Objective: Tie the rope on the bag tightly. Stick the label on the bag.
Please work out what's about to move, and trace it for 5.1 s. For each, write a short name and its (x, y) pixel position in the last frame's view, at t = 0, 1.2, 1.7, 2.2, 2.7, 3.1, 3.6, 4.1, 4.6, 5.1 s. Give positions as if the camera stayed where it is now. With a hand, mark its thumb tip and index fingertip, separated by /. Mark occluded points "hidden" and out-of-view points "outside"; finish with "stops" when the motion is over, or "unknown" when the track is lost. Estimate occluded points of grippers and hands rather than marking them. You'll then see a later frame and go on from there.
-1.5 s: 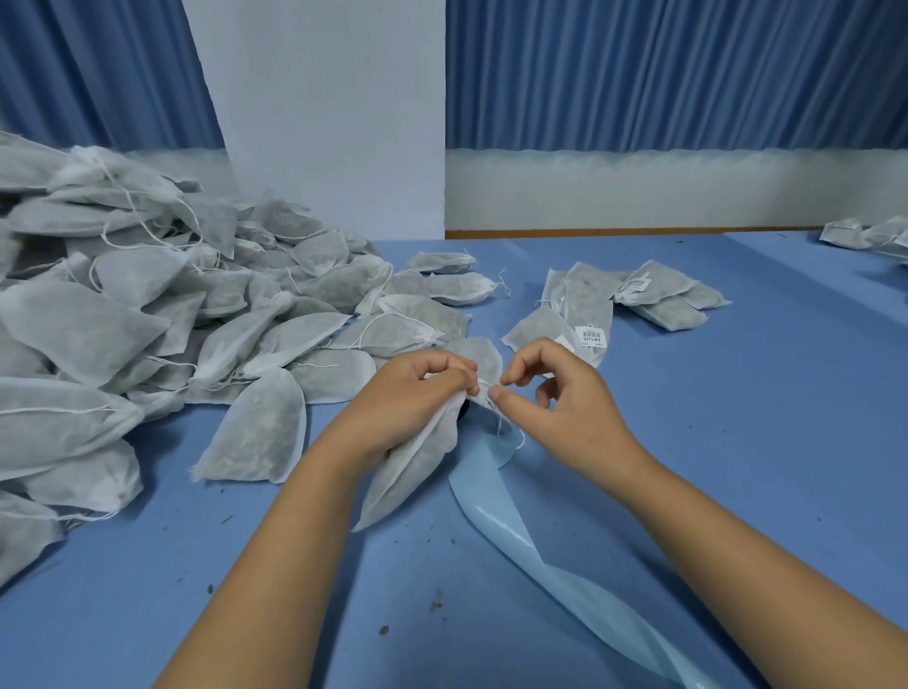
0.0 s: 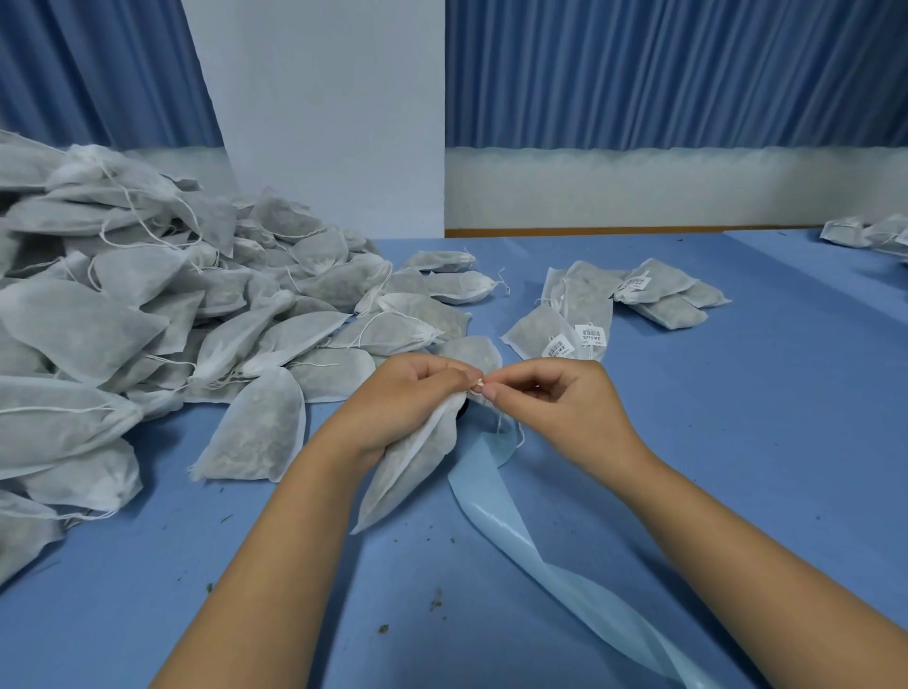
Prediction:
white mesh drawstring bag: (413, 460) (408, 462) (437, 438) (451, 413) (442, 395) (423, 424) (425, 407) (429, 413) (459, 443) (456, 436)
white barcode label: hidden hidden hidden hidden hidden (494, 403) (485, 396) (508, 333) (507, 322) (488, 376)
label roll with blue backing strip: (485, 497) (485, 497) (485, 497) (485, 497) (485, 497) (497, 498) (476, 497) (474, 506) stops
left hand: (473, 376)/(499, 383) (486, 380)/(490, 401) (443, 352)/(445, 353) (439, 316)/(440, 315) (458, 362)/(454, 372) (447, 382)/(444, 396) (447, 365)/(465, 376) (453, 375)/(454, 388) (492, 417)/(482, 417) (486, 405)/(479, 408)
right hand: (484, 386)/(482, 379) (525, 347)/(517, 358) (516, 339)/(507, 344) (468, 393)/(466, 396) (526, 361)/(507, 357) (491, 412)/(501, 390) (485, 405)/(491, 368) (523, 351)/(522, 334) (504, 361)/(510, 326) (499, 365)/(498, 370)

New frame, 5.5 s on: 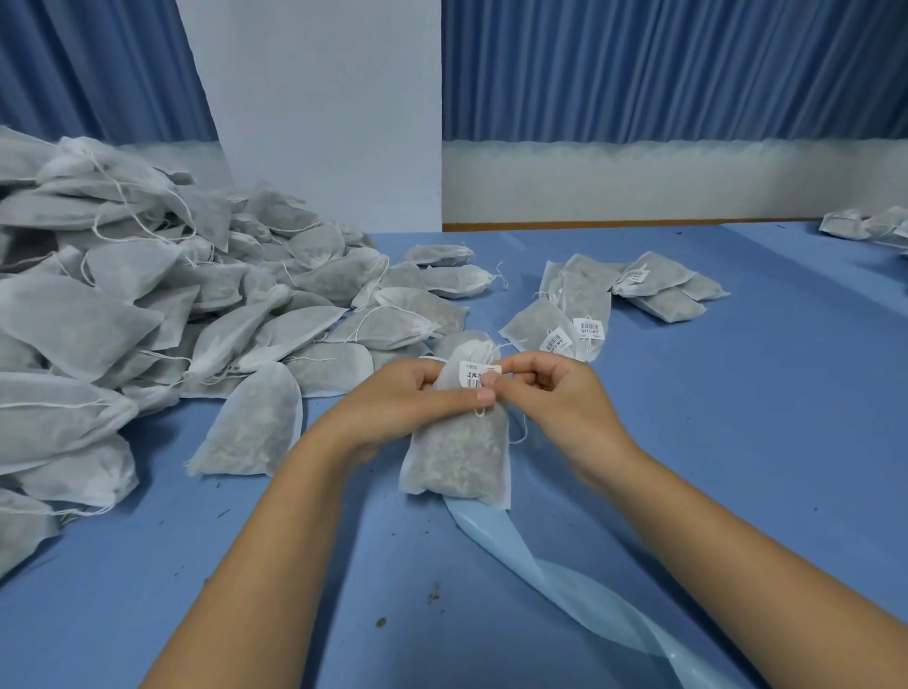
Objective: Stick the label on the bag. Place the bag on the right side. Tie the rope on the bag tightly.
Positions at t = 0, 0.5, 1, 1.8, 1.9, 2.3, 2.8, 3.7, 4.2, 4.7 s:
white mesh drawstring bag: (460, 438) (460, 419) (463, 412) (462, 400) (463, 381) (556, 286) (615, 323) stops
white mesh drawstring bag: (253, 423) (253, 423) (253, 423) (253, 423) (253, 423) (253, 423) (236, 438) (438, 395) (425, 429) (422, 436)
white barcode label: (478, 375) (483, 363) (480, 367) (484, 345) (467, 323) (538, 331) (635, 343) stops
left hand: (500, 394)/(491, 397) (466, 357)/(486, 368) (477, 334)/(478, 368) (481, 335)/(480, 346) (461, 319)/(466, 330) (370, 334)/(372, 337) (307, 397)/(291, 371) (490, 388)/(483, 365) (480, 375)/(476, 394) (471, 348)/(485, 343)
right hand: (483, 378)/(486, 375) (489, 353)/(481, 367) (486, 363)/(481, 370) (493, 359)/(476, 355) (484, 374)/(489, 357) (547, 324)/(549, 311) (506, 374)/(490, 367) (477, 387)/(475, 384) (500, 361)/(493, 358) (478, 392)/(466, 392)

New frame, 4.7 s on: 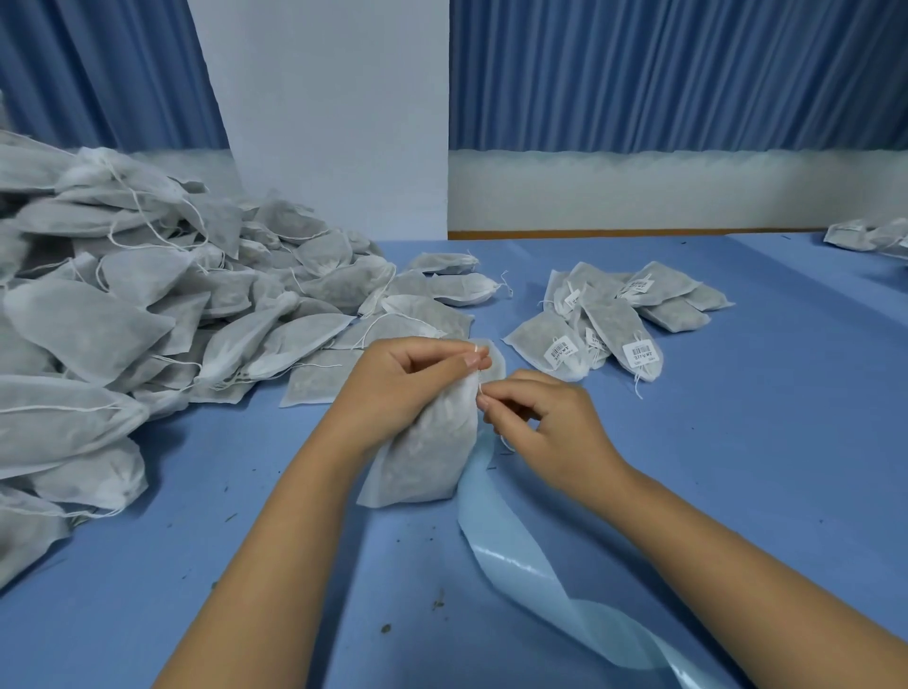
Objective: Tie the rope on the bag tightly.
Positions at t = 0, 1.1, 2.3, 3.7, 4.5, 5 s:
white mesh drawstring bag: (430, 443) (423, 459) (418, 462) (416, 470) stops
left hand: (477, 357)/(491, 352) (469, 383)/(481, 400) (469, 388)/(480, 401) (472, 381)/(475, 405) (483, 388)/(485, 401) (481, 396)/(488, 410)
right hand: (483, 400)/(472, 400) (482, 399)/(479, 398) (484, 391)/(471, 398) (497, 377)/(490, 389) (511, 364)/(502, 373) (514, 366)/(516, 372)

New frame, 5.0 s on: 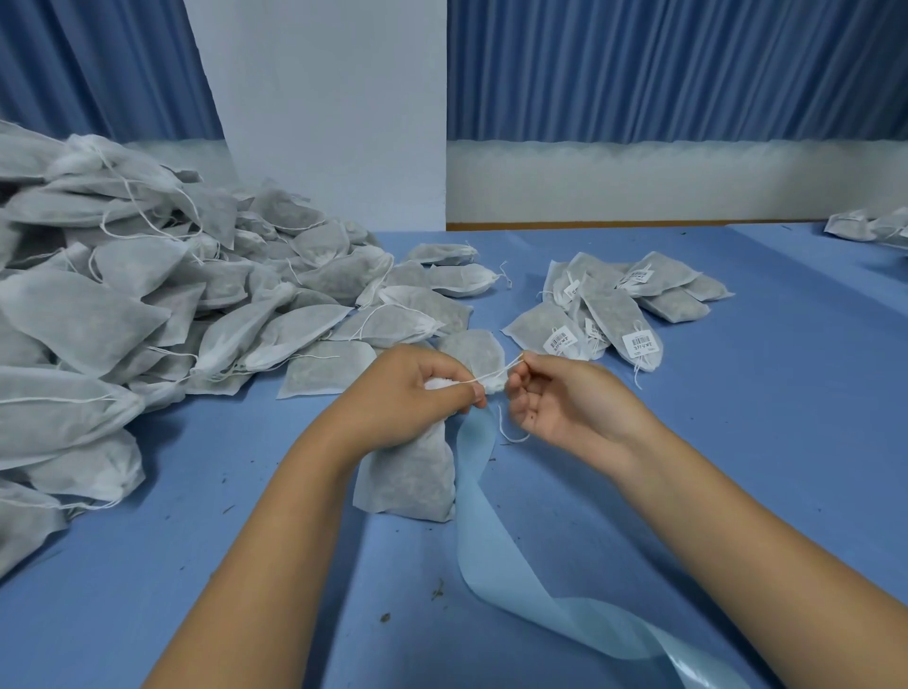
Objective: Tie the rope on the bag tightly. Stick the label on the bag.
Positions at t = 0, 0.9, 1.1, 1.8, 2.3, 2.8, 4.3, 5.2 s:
white mesh drawstring bag: (410, 463) (435, 413) (447, 407) (455, 396) (422, 422) (417, 392) (409, 399) (462, 416)
white barcode label: hidden hidden hidden hidden hidden hidden (483, 378) (518, 316)
label roll with blue backing strip: (478, 519) (478, 519) (478, 519) (478, 519) (504, 503) (482, 500) (474, 498) (492, 499)
left hand: (480, 386)/(487, 400) (441, 318)/(447, 321) (461, 321)/(462, 325) (470, 369)/(466, 360) (432, 388)/(422, 388) (428, 369)/(436, 370) (419, 377)/(433, 377) (475, 397)/(473, 385)
right hand: (513, 356)/(515, 362) (458, 391)/(451, 397) (467, 381)/(459, 389) (469, 388)/(461, 390) (509, 401)/(527, 422) (476, 423)/(490, 425) (494, 374)/(492, 370) (525, 332)/(531, 316)

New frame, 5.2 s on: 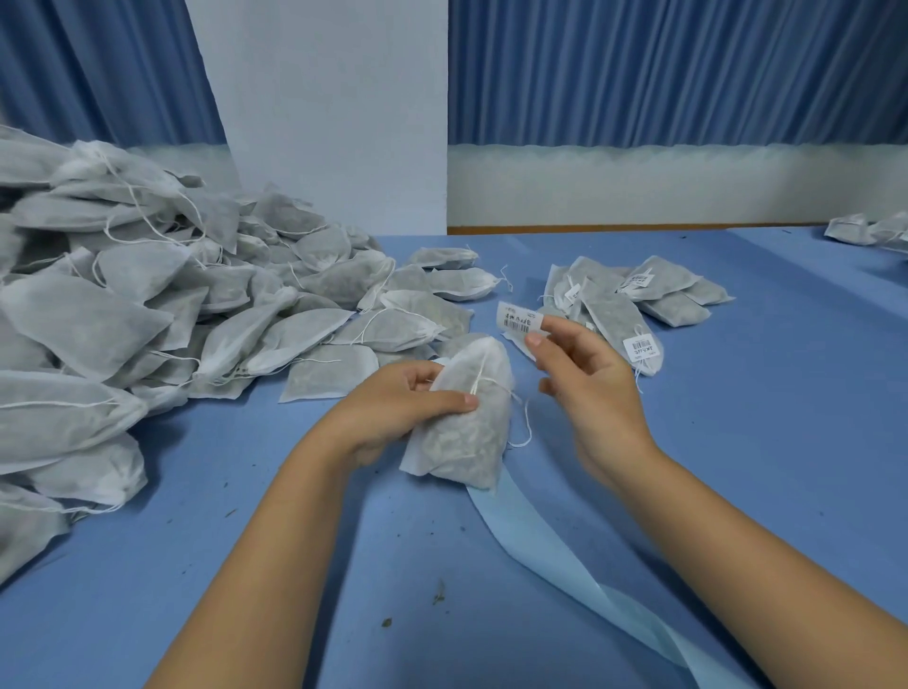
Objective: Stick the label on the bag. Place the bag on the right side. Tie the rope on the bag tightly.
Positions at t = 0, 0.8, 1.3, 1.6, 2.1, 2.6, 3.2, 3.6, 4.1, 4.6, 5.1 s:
white mesh drawstring bag: (464, 420) (479, 412) (486, 409) (459, 373) (564, 300) (537, 307) stops
white mesh drawstring bag: (329, 372) (329, 372) (329, 372) (329, 372) (333, 366) (342, 360) (446, 409) (446, 422) (414, 413) (384, 442) (410, 444)
white barcode label: (519, 321) (487, 374) (492, 375) (449, 335) hidden hidden hidden hidden hidden hidden hidden
left hand: (477, 402)/(475, 389) (478, 355)/(482, 374) (483, 357)/(492, 365) (433, 323)/(444, 358) (359, 382)/(349, 361) (348, 346)/(356, 352) (464, 366)/(451, 377) (479, 378)/(494, 357) (431, 365)/(448, 356) (445, 367)/(433, 384) (464, 364)/(481, 371)
right hand: (527, 337)/(532, 321) (490, 378)/(495, 361) (494, 365)/(480, 382) (488, 378)/(507, 352) (540, 349)/(553, 316) (522, 373)/(511, 363) (489, 374)/(476, 375) (486, 375)/(467, 386) (487, 400)/(478, 397) (517, 382)/(500, 375) (515, 365)/(504, 373)

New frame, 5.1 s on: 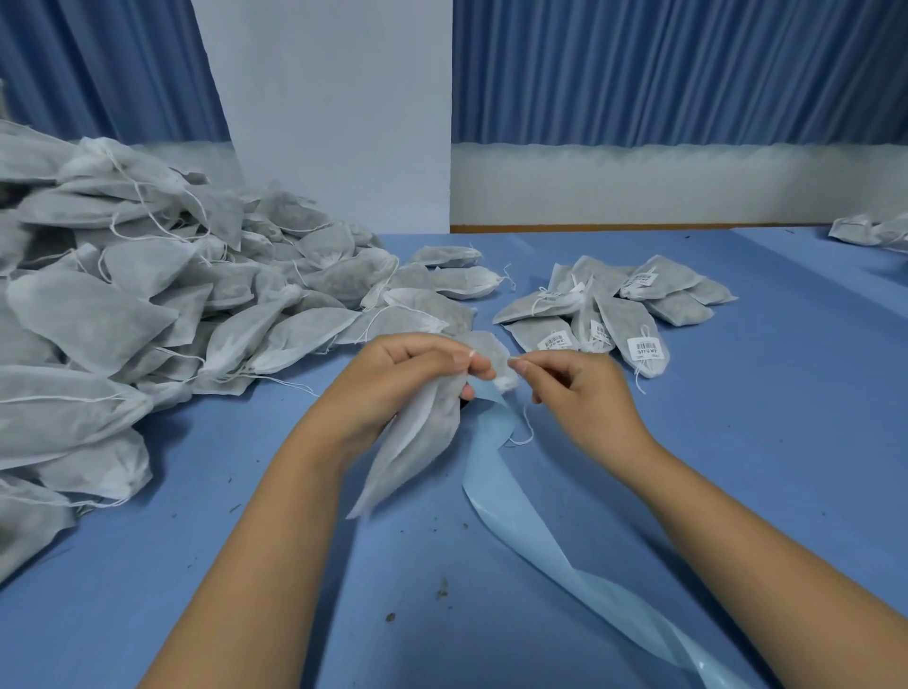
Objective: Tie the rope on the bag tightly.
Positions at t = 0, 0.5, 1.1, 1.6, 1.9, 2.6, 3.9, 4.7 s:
white mesh drawstring bag: (416, 439) (404, 465) (410, 461) (415, 463) (409, 463) (409, 467) (406, 466) (400, 468)
left hand: (468, 361)/(485, 368) (476, 394)/(491, 404) (473, 374)/(487, 392) (477, 381)/(491, 398) (474, 381)/(479, 394) (480, 392)/(482, 405) (481, 380)/(495, 394) (494, 393)/(484, 385)
right hand: (518, 362)/(507, 370) (513, 364)/(496, 358) (489, 389)/(482, 375) (490, 396)/(485, 400) (489, 396)/(490, 392) (487, 395)/(478, 394) (489, 385)/(475, 386) (488, 377)/(484, 377)

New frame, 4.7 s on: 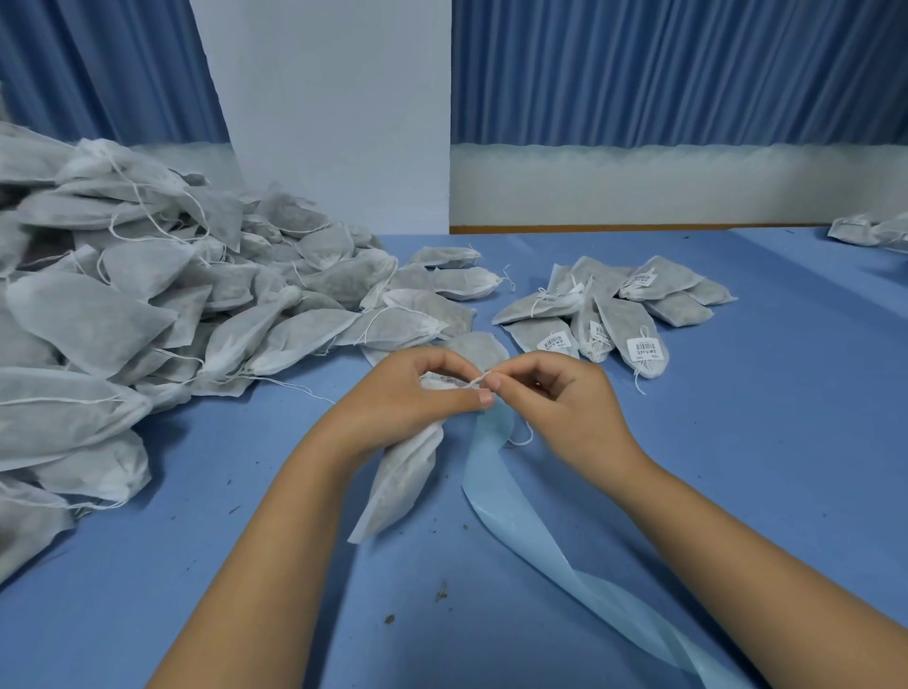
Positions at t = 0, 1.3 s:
white mesh drawstring bag: (400, 470) (444, 453)
left hand: (494, 394)/(484, 386) (456, 372)/(460, 371)
right hand: (488, 379)/(484, 379) (536, 331)/(530, 335)

